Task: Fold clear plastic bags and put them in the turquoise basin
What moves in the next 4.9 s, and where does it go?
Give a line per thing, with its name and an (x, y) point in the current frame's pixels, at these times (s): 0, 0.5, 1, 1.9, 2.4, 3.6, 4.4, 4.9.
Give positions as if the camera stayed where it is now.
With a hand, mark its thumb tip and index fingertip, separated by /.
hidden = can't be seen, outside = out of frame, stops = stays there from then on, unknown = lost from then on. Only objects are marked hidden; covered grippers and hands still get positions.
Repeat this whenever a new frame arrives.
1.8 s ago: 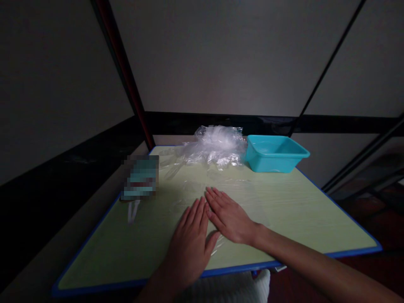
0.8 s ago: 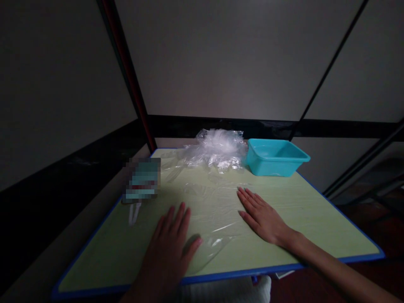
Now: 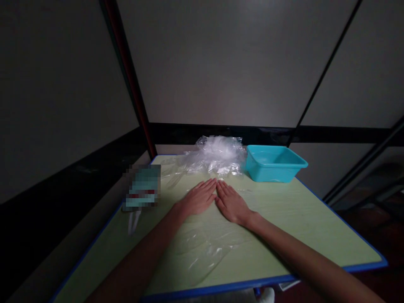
left hand: (214, 194)/(218, 183) (215, 195)/(218, 183) (212, 189)/(217, 174) (223, 243)/(216, 210) (220, 256)/(214, 214) (226, 207)/(221, 185) (218, 199)/(215, 182) (220, 195)/(224, 185)
right hand: (215, 197)/(216, 183) (238, 201)/(235, 186) (249, 197)/(246, 182) (222, 225)/(218, 203) (239, 223)/(236, 200) (223, 203)/(222, 187) (237, 201)/(245, 185) (221, 199)/(220, 183)

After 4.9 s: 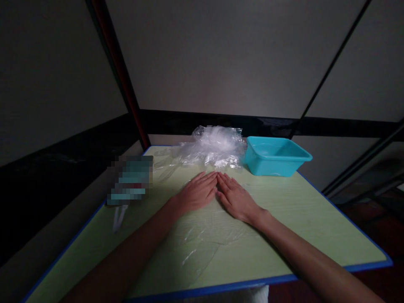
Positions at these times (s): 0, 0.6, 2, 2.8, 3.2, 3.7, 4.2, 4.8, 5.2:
left hand: (215, 189)/(220, 179) (196, 182)/(200, 171) (214, 189)/(215, 177) (199, 192)/(196, 178) (200, 202)/(196, 186) (195, 200)/(190, 186) (209, 207)/(199, 186) (203, 229)/(194, 206) (201, 235)/(187, 210)
right hand: (217, 194)/(217, 177) (218, 197)/(218, 180) (238, 199)/(238, 181) (235, 195)/(234, 178) (211, 211)/(210, 191) (235, 212)/(234, 190) stops

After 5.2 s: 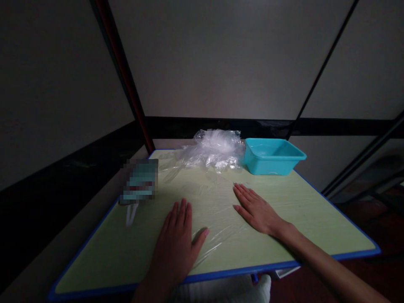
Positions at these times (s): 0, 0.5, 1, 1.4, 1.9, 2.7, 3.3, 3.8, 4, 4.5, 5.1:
left hand: (204, 229)/(191, 207) (205, 230)/(190, 207) (203, 230)/(190, 207) (204, 229)/(191, 207) (183, 223)/(171, 206) (224, 194)/(224, 180) (214, 186)/(215, 175) (215, 186)/(215, 175) (215, 186)/(214, 175) (211, 186)/(214, 176) (208, 176)/(210, 170)
right hand: (235, 207)/(233, 188) (235, 200)/(237, 183) (204, 219)/(203, 198) (234, 215)/(231, 193) (234, 215)/(232, 193) (234, 215)/(231, 194) (234, 215)/(232, 194) (254, 219)/(251, 196) (250, 203)/(249, 184) (214, 192)/(216, 177) (242, 182)/(239, 176)

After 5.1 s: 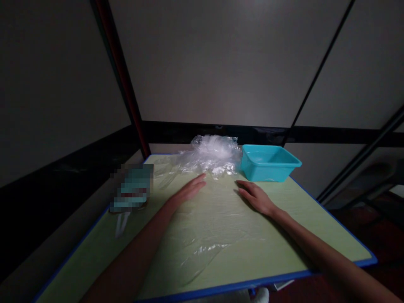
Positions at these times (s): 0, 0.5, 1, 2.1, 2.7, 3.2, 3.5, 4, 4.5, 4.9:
left hand: (205, 182)/(207, 176) (206, 173)/(205, 171) (207, 172)/(206, 171) (204, 199)/(206, 202) (204, 189)/(206, 193) (204, 198)/(204, 203) (203, 203)/(204, 209) (200, 207)/(201, 213) (216, 211)/(220, 191) (218, 217)/(219, 195)
right hand: (239, 189)/(235, 183) (240, 178)/(238, 181) (240, 179)/(239, 181) (241, 197)/(225, 188) (248, 192)/(234, 184) (249, 193)/(234, 185) (248, 193)/(234, 185) (247, 193)/(234, 186) (222, 207)/(216, 189) (219, 210)/(215, 192)

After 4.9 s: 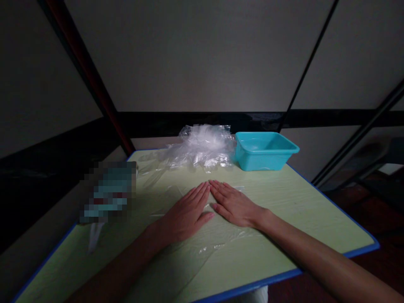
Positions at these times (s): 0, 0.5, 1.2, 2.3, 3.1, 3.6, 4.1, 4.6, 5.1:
clear plastic bag: (206, 226) (207, 225) (208, 226) (208, 227) (201, 229) (203, 226) (202, 220) stops
left hand: (212, 215)/(212, 190) (212, 215)/(212, 192) (210, 210)/(209, 184) (196, 212)/(200, 183) (186, 199)/(192, 199) (180, 185)/(181, 191) (188, 204)/(194, 207) (185, 224)/(197, 207) (186, 223)/(195, 203)
right hand: (213, 207)/(208, 187) (224, 208)/(219, 186) (245, 201)/(240, 181) (246, 201)/(239, 183) (189, 282)/(203, 280) (197, 265)/(199, 271) (198, 232)/(196, 236) (201, 219)/(206, 218) (201, 223)/(201, 224)

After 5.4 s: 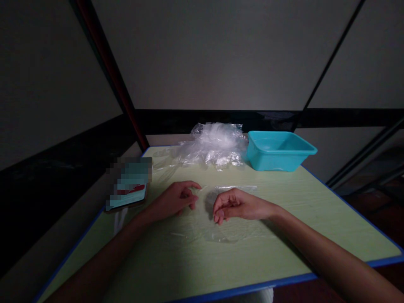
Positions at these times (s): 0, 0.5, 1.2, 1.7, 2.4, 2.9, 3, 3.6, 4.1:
left hand: (199, 199)/(201, 192) (178, 209)/(183, 201) (179, 203)/(182, 196) (218, 221)/(222, 196) (216, 218)/(217, 195) (214, 216)/(215, 195) (214, 216)/(215, 195) (221, 229)/(219, 199) (211, 221)/(209, 193)
right hand: (218, 217)/(216, 218) (216, 218)/(214, 220) (217, 218)/(217, 221) (226, 232)/(231, 229) (227, 232)/(230, 231) (226, 233)/(232, 231) (228, 236)/(236, 232) (228, 233)/(234, 232) (233, 234)/(240, 233)

